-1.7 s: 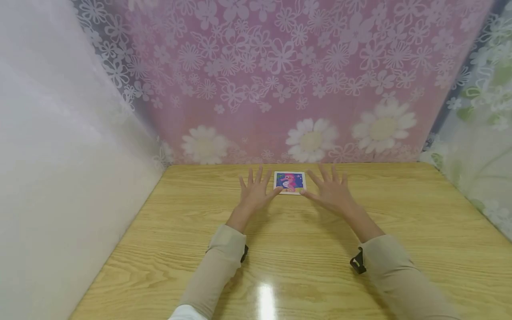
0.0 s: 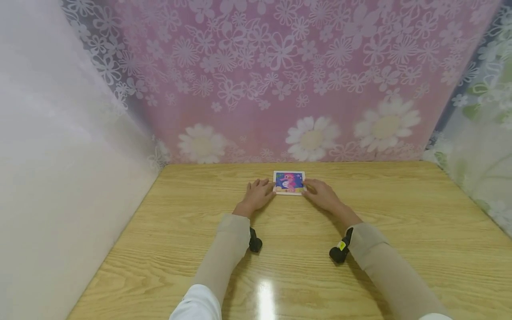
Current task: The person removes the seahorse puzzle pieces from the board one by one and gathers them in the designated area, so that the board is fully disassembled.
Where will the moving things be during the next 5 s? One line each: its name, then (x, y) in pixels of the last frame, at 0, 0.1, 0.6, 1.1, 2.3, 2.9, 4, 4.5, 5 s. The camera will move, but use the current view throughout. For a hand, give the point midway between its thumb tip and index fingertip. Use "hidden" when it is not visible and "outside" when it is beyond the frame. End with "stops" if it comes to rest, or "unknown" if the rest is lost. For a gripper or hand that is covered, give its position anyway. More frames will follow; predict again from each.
white seahorse puzzle board: (289, 183) (289, 183) (288, 187) (287, 192) (288, 202) (289, 207) (298, 216) (301, 220) (301, 221)
blue and green puzzle piece: (280, 176) (280, 176) (278, 180) (278, 184) (278, 193) (278, 198) (286, 207) (289, 211) (289, 211)
pink seahorse head puzzle piece: (289, 177) (289, 177) (288, 181) (287, 185) (287, 194) (287, 199) (297, 207) (299, 212) (300, 212)
right hand: (307, 187) (308, 187) (308, 191) (307, 196) (309, 207) (310, 213) (319, 223) (323, 228) (324, 228)

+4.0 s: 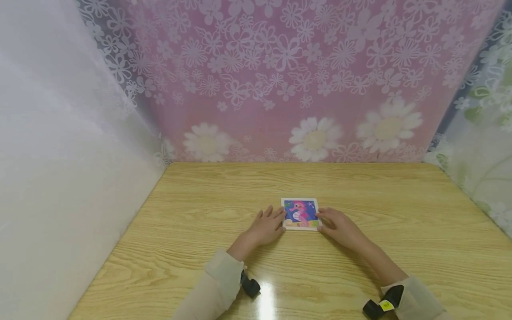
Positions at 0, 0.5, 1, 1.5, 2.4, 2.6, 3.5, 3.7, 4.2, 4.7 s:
right hand: (321, 221) (325, 226) (326, 226) (324, 222) (296, 203) stops

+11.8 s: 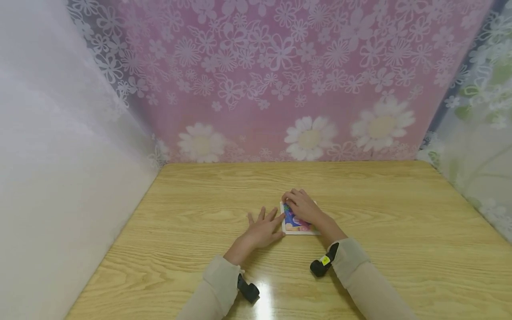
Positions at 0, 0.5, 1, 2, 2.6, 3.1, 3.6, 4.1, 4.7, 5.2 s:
blue and green puzzle piece: (288, 208) (290, 207) (289, 208) (289, 206) (299, 203) (319, 202) (332, 204) (338, 206) stops
right hand: (290, 201) (295, 204) (295, 205) (294, 202) (304, 198) (323, 197) (336, 199) (342, 201) stops

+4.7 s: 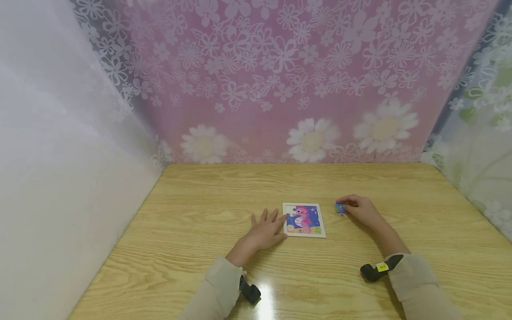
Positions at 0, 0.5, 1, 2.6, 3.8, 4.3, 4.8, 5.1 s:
right hand: (345, 202) (344, 204) (345, 205) (345, 204) (309, 204) (302, 209) stops

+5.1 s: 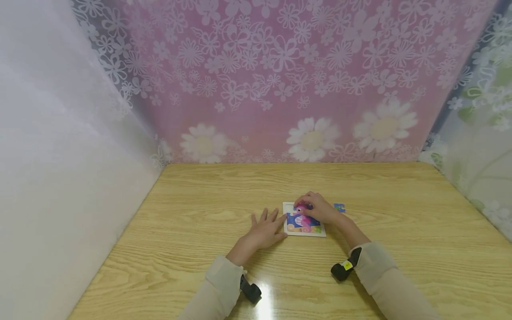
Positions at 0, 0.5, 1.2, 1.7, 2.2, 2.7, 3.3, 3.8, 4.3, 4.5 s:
pink seahorse head puzzle piece: (302, 209) (301, 209) (302, 207) (302, 206) (302, 206) (302, 206) (311, 203) (326, 202) (343, 202) (349, 202)
right hand: (302, 209) (303, 206) (306, 204) (307, 202) (306, 202) (306, 201) (315, 198) (330, 196) (346, 196) (353, 196)

